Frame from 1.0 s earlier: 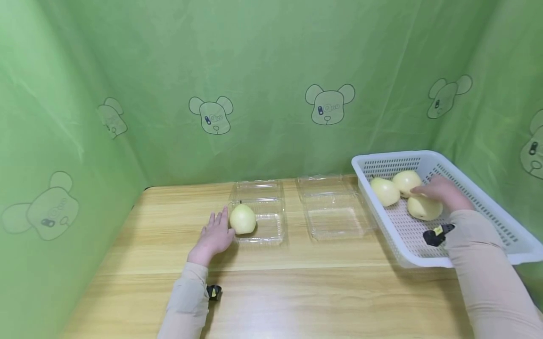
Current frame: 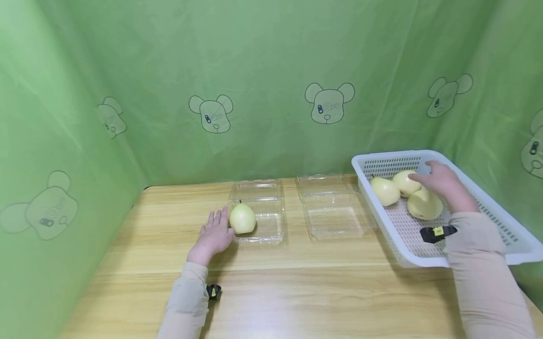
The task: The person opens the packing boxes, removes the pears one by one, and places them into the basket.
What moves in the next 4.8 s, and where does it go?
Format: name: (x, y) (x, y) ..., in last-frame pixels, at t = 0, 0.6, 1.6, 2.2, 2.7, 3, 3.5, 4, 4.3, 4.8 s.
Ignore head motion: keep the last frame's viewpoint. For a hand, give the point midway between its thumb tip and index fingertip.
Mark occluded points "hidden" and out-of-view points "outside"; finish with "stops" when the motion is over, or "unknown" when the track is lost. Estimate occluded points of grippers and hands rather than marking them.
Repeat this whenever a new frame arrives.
right hand: (431, 166) (427, 153) (393, 149) (358, 154) (324, 164) (308, 171) (286, 180) (268, 191) (259, 201) (254, 209)

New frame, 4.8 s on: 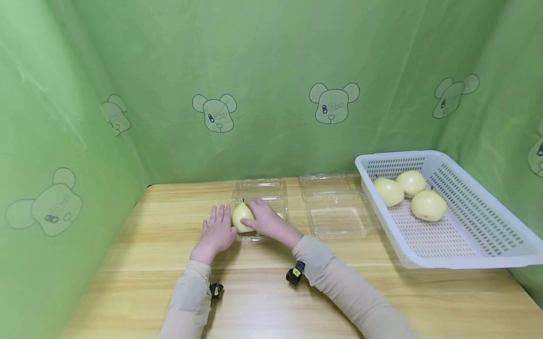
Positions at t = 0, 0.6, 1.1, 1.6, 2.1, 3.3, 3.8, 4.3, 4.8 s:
pale yellow pear: (244, 218) (243, 217) (242, 218) (243, 218) (246, 217) (258, 204) (267, 197) (276, 192) (286, 188)
right hand: (256, 209) (253, 212) (255, 216) (255, 218) (258, 217) (269, 205) (278, 198) (287, 194) (297, 189)

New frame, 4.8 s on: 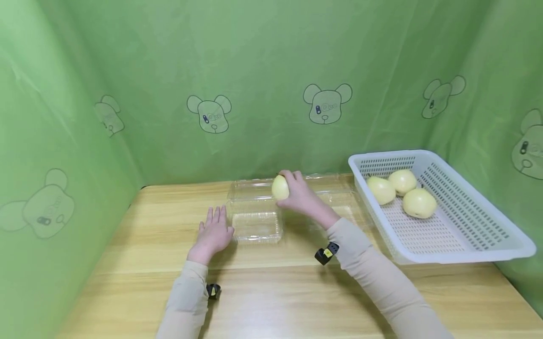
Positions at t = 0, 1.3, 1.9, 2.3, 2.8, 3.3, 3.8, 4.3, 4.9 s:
pale yellow pear: (282, 187) (316, 179) (344, 173) (357, 169) (372, 166) (381, 163) (389, 163) (394, 168) (393, 177)
right hand: (292, 188) (326, 179) (353, 172) (366, 168) (380, 166) (388, 162) (397, 160) (403, 165) (402, 172)

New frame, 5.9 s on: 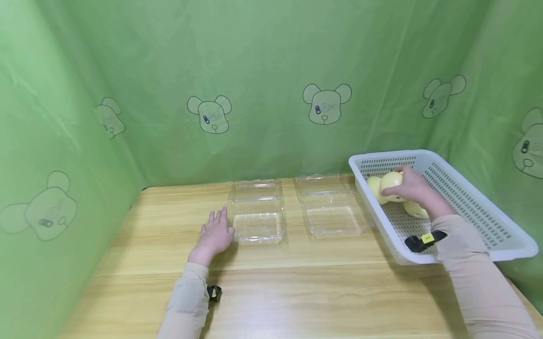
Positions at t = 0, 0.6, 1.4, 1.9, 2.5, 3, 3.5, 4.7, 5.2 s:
pale yellow pear: (393, 186) (392, 190) (393, 197) (393, 201) stops
right hand: (402, 181) (399, 185) (398, 193) (398, 197) (397, 198) (400, 195) (406, 191) (410, 186) (412, 177)

